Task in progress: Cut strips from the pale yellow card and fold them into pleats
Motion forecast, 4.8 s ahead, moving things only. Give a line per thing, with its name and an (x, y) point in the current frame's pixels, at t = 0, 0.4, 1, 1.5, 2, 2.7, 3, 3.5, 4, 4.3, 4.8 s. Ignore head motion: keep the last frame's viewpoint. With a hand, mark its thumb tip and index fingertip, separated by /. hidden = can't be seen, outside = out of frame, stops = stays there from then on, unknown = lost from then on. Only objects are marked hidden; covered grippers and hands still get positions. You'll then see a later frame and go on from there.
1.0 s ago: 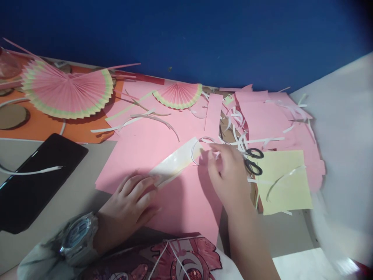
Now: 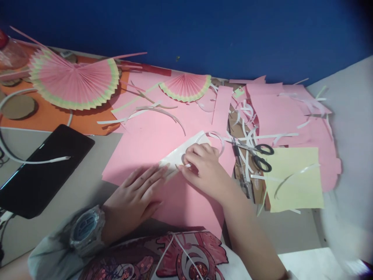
thin curled white paper strip: (216, 135) (216, 135) (216, 135) (216, 135) (216, 135) (216, 135) (216, 135) (216, 135) (216, 135) (219, 142) (226, 155)
left hand: (162, 200)/(168, 178) (163, 216)/(168, 180) (163, 213)/(168, 181) (164, 215)/(166, 180) (165, 218)/(170, 184) (175, 208)/(177, 173) (175, 207)/(177, 172) (175, 206)/(177, 172) (172, 205)/(175, 173) (165, 204)/(172, 176) (175, 202)/(175, 172)
right hand: (180, 165)/(188, 169) (178, 164)/(187, 167) (179, 163)/(186, 167) (179, 162)/(186, 167) (179, 162)/(186, 167) (177, 163)/(183, 166) (181, 161)/(186, 162) (190, 152)/(188, 156) (201, 152)/(193, 148) (201, 153)/(196, 150) (187, 164)/(189, 169)

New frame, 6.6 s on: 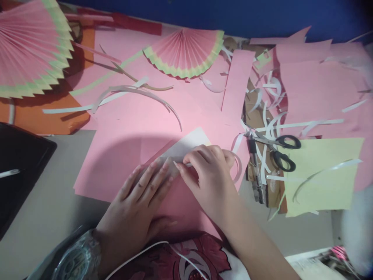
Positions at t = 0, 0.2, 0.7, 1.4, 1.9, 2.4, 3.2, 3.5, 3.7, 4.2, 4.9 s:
pale yellow card strip with glossy white tape: (173, 156) (173, 156) (172, 157) (164, 167) (166, 172) (172, 164) (177, 163) (172, 167) (169, 173) (166, 176) (164, 176)
thin curled white paper strip: (238, 159) (238, 159) (238, 159) (238, 159) (238, 159) (238, 159) (205, 174) (203, 169) (200, 170) (224, 161) hidden
right hand: (179, 163)/(185, 168) (179, 162)/(185, 167) (178, 162)/(184, 167) (177, 162)/(181, 164) (179, 165)/(181, 165) (196, 165)/(187, 170) (250, 166)/(232, 149) (205, 191)/(211, 170) (208, 193)/(215, 171) (195, 200)/(194, 197) (199, 189)/(194, 187)

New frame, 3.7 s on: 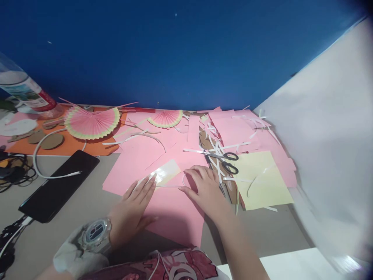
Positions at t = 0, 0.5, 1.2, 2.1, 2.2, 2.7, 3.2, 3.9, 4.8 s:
thin curled white paper strip: (183, 180) (195, 170) hidden hidden hidden hidden hidden hidden hidden
right hand: (183, 186)/(186, 172) (174, 187)/(174, 187) (176, 181)/(174, 181) (167, 178)/(171, 181) stops

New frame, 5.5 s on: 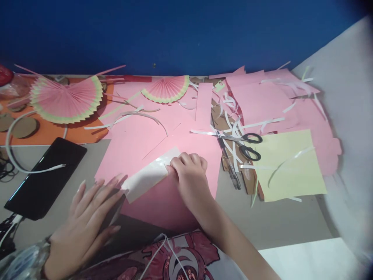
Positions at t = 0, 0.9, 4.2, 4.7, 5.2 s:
pale yellow card strip with glossy white tape: (150, 175) (157, 166) hidden (161, 164) (160, 164)
left hand: (118, 219)/(124, 191) (168, 204)/(169, 171) unknown
right hand: (170, 165)/(173, 169) (176, 161)/(177, 173) (144, 192)/(135, 179) (179, 163)/(180, 168) (179, 159)/(181, 164)

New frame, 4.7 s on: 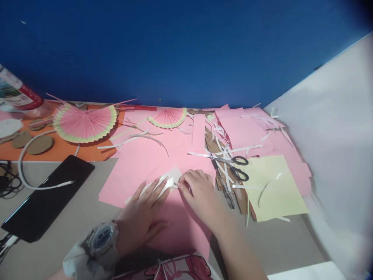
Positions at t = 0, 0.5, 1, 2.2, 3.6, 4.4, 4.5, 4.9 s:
left hand: (168, 223)/(172, 191) (169, 222)/(173, 191) (169, 222)/(174, 192) (170, 224)/(172, 191) (178, 220)/(177, 185) (182, 217)/(180, 184) (183, 217)/(180, 183) (185, 218)/(184, 184)
right hand: (181, 182)/(181, 187) (181, 179)/(182, 184) (178, 180)/(181, 184) (178, 180)/(181, 183) (190, 179)/(190, 183) (187, 178)/(188, 179) stops

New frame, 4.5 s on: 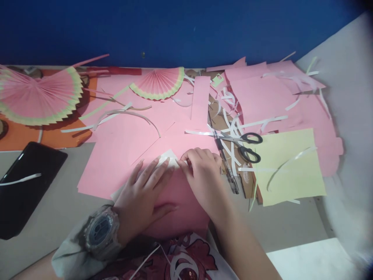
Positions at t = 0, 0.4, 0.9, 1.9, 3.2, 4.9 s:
pale yellow card strip with glossy white tape: (149, 172) (151, 171) (151, 171) (150, 173) (141, 193) (169, 167)
left hand: (176, 205)/(174, 168) (178, 206)/(177, 169) (178, 206)/(175, 167) (167, 212)/(168, 180) (84, 233)/(109, 231) unknown
right hand: (182, 161)/(183, 163) (183, 160)/(183, 163) (182, 160)/(182, 162) (184, 161)/(179, 147) (177, 164)/(176, 152) (191, 166)/(184, 168)

